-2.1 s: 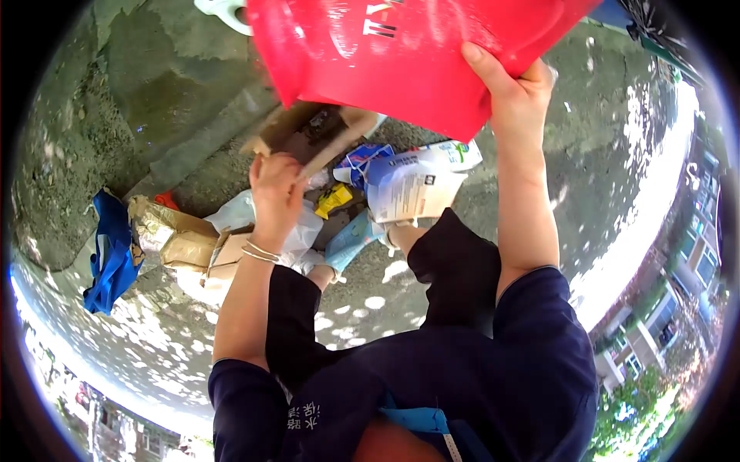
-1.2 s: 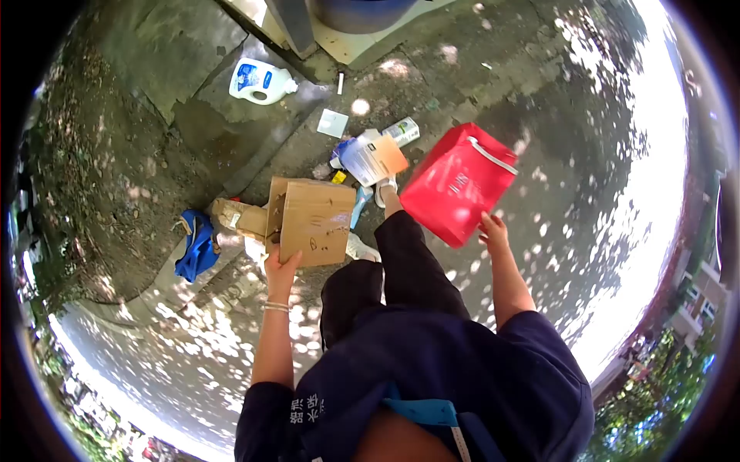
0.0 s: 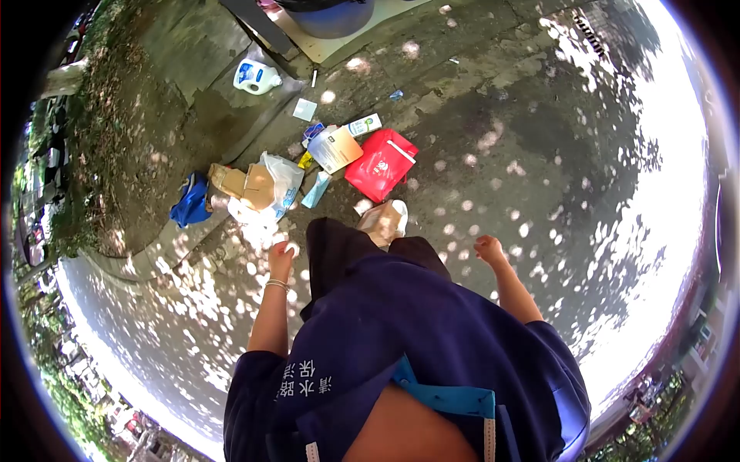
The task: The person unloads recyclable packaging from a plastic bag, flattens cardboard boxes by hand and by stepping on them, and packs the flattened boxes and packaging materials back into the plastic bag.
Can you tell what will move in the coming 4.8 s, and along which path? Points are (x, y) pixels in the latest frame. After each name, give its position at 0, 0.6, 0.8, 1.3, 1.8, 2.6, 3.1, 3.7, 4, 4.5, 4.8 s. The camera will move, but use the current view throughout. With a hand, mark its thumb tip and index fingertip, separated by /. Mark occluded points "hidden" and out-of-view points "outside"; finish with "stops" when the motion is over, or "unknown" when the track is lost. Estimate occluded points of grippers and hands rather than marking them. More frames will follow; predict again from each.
left hand: (295, 248)/(288, 241) (299, 236)/(296, 231) (276, 219)/(276, 216) (240, 214)/(241, 210) (247, 223)/(248, 220) (290, 221)/(290, 221) (276, 207)/(277, 207) (300, 231)/(300, 234) (288, 190)/(287, 190) (308, 241)/(308, 241) (331, 254)/(330, 254)
right hand: (475, 246)/(477, 241) (455, 246)/(459, 240) (451, 254)/(453, 253) (426, 262)/(430, 258) (434, 214)/(437, 211) (420, 127)/(422, 126) (453, 144)/(454, 142) (433, 96)/(433, 97) (465, 134)/(465, 133) (477, 137)/(477, 134) (446, 101)/(447, 100)

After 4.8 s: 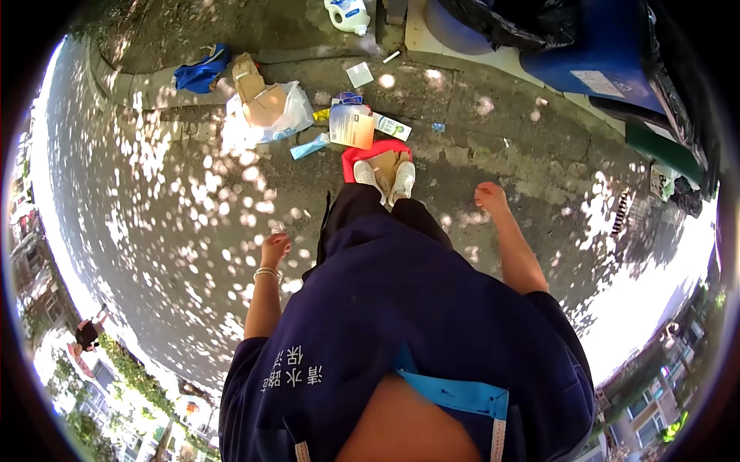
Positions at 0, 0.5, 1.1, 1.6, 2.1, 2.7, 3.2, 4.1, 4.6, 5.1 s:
left hand: (288, 238)/(288, 236) (269, 228)/(270, 225) (293, 250)/(295, 250) (321, 230)/(323, 230) (300, 209)/(300, 210) (308, 252)/(309, 252) (297, 283)/(299, 282) (250, 306)/(252, 304) (259, 318)/(261, 316) (247, 305)/(249, 303)
right hand: (472, 197)/(474, 196) (457, 200)/(458, 198) outside unknown

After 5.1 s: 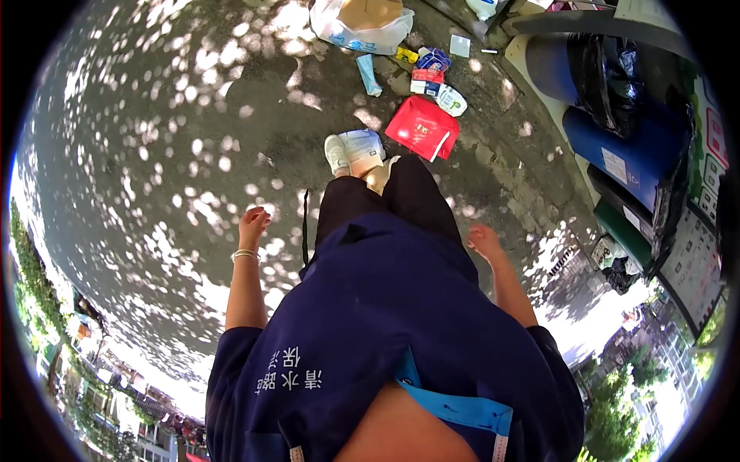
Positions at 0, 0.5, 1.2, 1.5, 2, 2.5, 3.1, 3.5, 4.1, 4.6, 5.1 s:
left hand: (264, 211)/(265, 209) (308, 245)/(306, 243) (309, 204)/(306, 199) (319, 242)/(318, 239) (337, 221)/(336, 217) (333, 115)/(331, 115) (382, 152)/(378, 156) (423, 128)/(418, 131) (432, 160)/(429, 161) (476, 175)/(472, 175) (465, 147)/(460, 147)
right hand: (465, 239)/(467, 231) (480, 222)/(481, 214) (465, 261)/(468, 255) (486, 250)/(486, 245) (484, 245)/(485, 246) (491, 206)/(491, 202) (671, 61)/(672, 67) unknown

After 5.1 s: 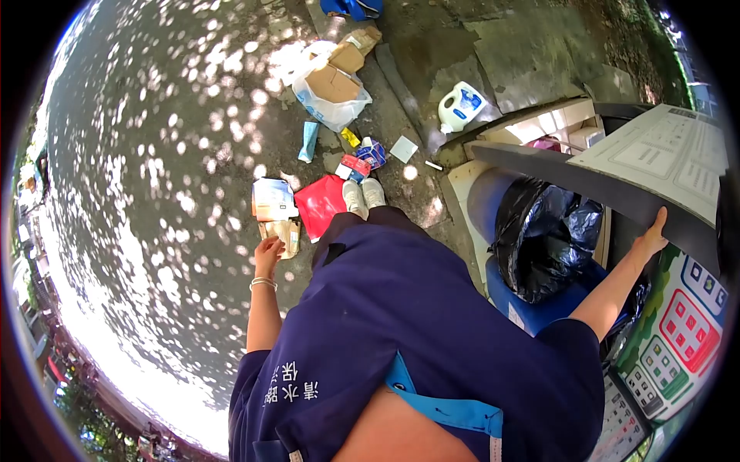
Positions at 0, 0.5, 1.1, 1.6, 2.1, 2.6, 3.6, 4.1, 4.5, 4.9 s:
left hand: (279, 239)/(279, 237) (275, 275)/(276, 275) (259, 244)/(259, 242) (259, 256)/(261, 255) (225, 183)/(226, 184) (214, 188)/(216, 187) (167, 193)/(169, 193) (146, 134)/(149, 135) (135, 108)/(138, 110) (170, 91)/(172, 90)
right hand: (661, 206)/(670, 209) (663, 206)/(668, 209) (664, 205)/(669, 205) (665, 210)/(668, 209) (665, 216)/(668, 212) (631, 199)/(629, 204) (328, 115)/(333, 106) (312, 95)/(318, 88) (252, 173)/(257, 174) (273, 151)/(282, 153)

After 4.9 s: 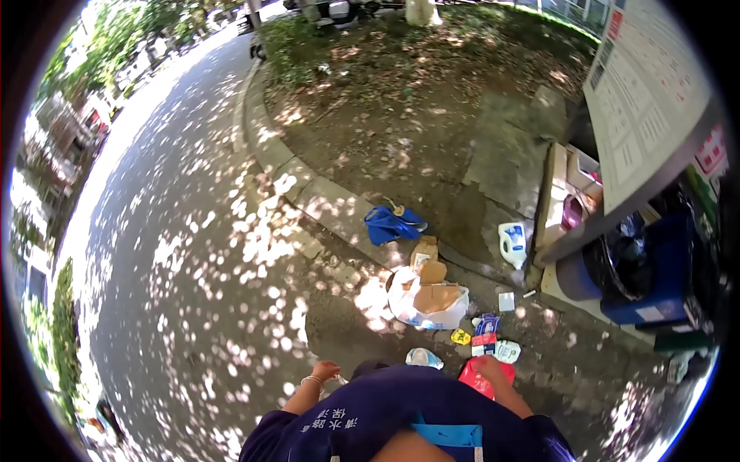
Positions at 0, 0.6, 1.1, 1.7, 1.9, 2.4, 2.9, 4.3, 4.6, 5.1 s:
orange and white printed box: (438, 406) (438, 406) (438, 406) (438, 406) (438, 406) (438, 406) (438, 406) (438, 406) (460, 390) (503, 354)
left hand: (336, 370)/(335, 368) (316, 319)/(315, 319) (329, 335)/(329, 338) (349, 317)/(349, 317) (363, 332)/(364, 330) (411, 345)/(409, 343) (442, 366)/(446, 363) (438, 336)/(442, 335) (443, 314)/(442, 311) (425, 288)/(421, 282)
right hand: (470, 365)/(474, 362) (444, 412)/(448, 412) (445, 386)/(451, 383) (407, 449)/(411, 452) (437, 424)/(440, 424) (486, 415)/(490, 414) (472, 412)/(477, 410) (437, 406)/(433, 408) (442, 413)/(442, 415) (509, 361)/(512, 360)

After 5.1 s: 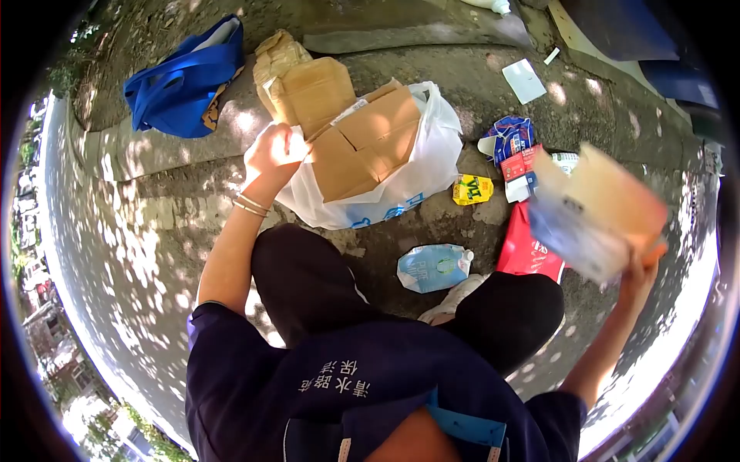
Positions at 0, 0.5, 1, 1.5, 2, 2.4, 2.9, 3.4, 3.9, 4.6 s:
red SK-II paper bag: (526, 248) (526, 248) (526, 248) (526, 248) (526, 248) (526, 248) (526, 248) (529, 233) (542, 240) (639, 132)
orange and white printed box: (595, 214) (372, 32) (344, 121) (337, 178) (345, 146) (448, 184) (411, 182) (440, 182) (455, 190) (393, 180)
white plastic bag of packaging: (370, 162) (370, 164) (372, 181) (374, 187) (374, 175) (445, 184) (437, 184) (466, 176) (470, 184) (416, 187)
left hand: (311, 147)/(291, 141) (283, 178)/(282, 155) (300, 206)/(311, 201) (281, 192)/(278, 161) (241, 216)/(241, 175) (259, 151)/(264, 153) (259, 147)/(260, 145) (344, 148)/(328, 109) (361, 172)/(348, 102) (314, 196)/(320, 189)
right hand: (634, 247)/(639, 241) (458, 29)/(458, 8) (381, 99)/(377, 91) (388, 182)/(380, 174) (496, 130)/(489, 120) (614, 166)/(608, 153) (570, 228)/(587, 234) (570, 229)/(588, 239) (590, 229)/(593, 229) unknown

